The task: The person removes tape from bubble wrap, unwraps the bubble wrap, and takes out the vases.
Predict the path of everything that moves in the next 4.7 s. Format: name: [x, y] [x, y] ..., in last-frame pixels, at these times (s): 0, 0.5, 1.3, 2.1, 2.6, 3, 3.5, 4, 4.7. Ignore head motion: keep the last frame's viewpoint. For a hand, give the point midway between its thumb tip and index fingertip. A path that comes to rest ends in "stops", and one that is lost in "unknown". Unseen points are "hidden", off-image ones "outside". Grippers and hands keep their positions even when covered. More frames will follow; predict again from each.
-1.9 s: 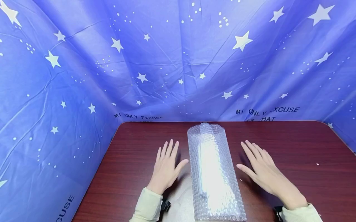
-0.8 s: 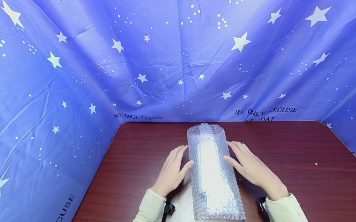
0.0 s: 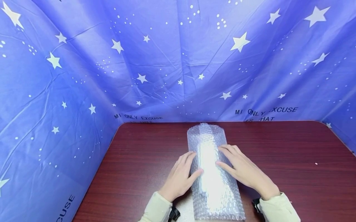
right hand: [222, 155] [220, 159] [222, 161] [222, 161] [221, 161] [221, 161] [220, 161] [221, 161] [214, 161]

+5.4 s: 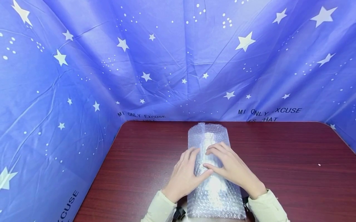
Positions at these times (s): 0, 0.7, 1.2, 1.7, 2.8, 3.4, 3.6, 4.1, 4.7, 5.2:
left hand: [211, 159] [207, 161] [204, 160] [203, 159] [195, 156] [191, 156] [190, 156] [184, 157] [180, 157] [177, 159]
right hand: [210, 162] [206, 163] [206, 163] [210, 162] [223, 165] [232, 162] [235, 161] [244, 160] [250, 161] [255, 162]

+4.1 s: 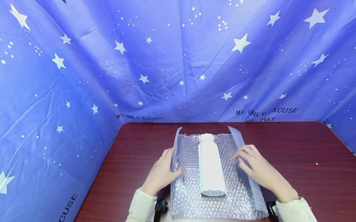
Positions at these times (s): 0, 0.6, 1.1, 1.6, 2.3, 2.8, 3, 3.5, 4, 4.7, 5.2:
left hand: [182, 158] [179, 158] [175, 160] [172, 162] [166, 163] [165, 163] [164, 163] [163, 160] [164, 157] [177, 153] [187, 151]
right hand: [242, 160] [248, 161] [253, 162] [258, 162] [267, 163] [271, 164] [272, 165] [274, 162] [274, 156] [253, 151] [240, 149]

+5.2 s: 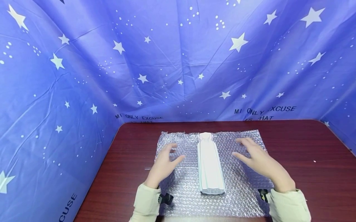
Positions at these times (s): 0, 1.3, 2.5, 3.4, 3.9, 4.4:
left hand: [186, 150] [202, 156] [207, 158] stops
right hand: [238, 147] [221, 151] [219, 152] stops

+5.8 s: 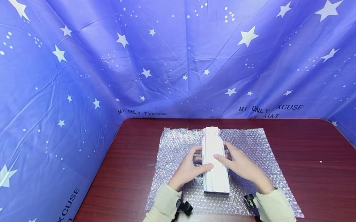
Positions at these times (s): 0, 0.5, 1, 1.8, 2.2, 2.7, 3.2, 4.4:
white ribbed vase: [215, 160] [213, 158] [210, 155] [201, 150] [196, 147] [189, 143] [184, 140] [170, 133]
left hand: [214, 157] [212, 154] [208, 151] [200, 145] [195, 143] [188, 140] [184, 138] [171, 134]
right hand: [223, 148] [222, 146] [219, 144] [211, 140] [205, 138] [198, 137] [193, 136] [180, 132]

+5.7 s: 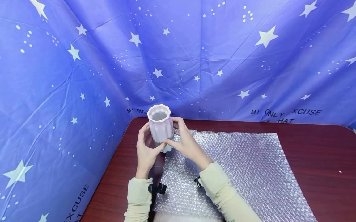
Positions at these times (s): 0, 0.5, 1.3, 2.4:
white ribbed vase: [162, 129] [156, 130] [153, 132] [151, 132]
left hand: [162, 132] [157, 133] [154, 135] [152, 135]
right hand: [172, 130] [165, 130] [163, 132] [160, 132]

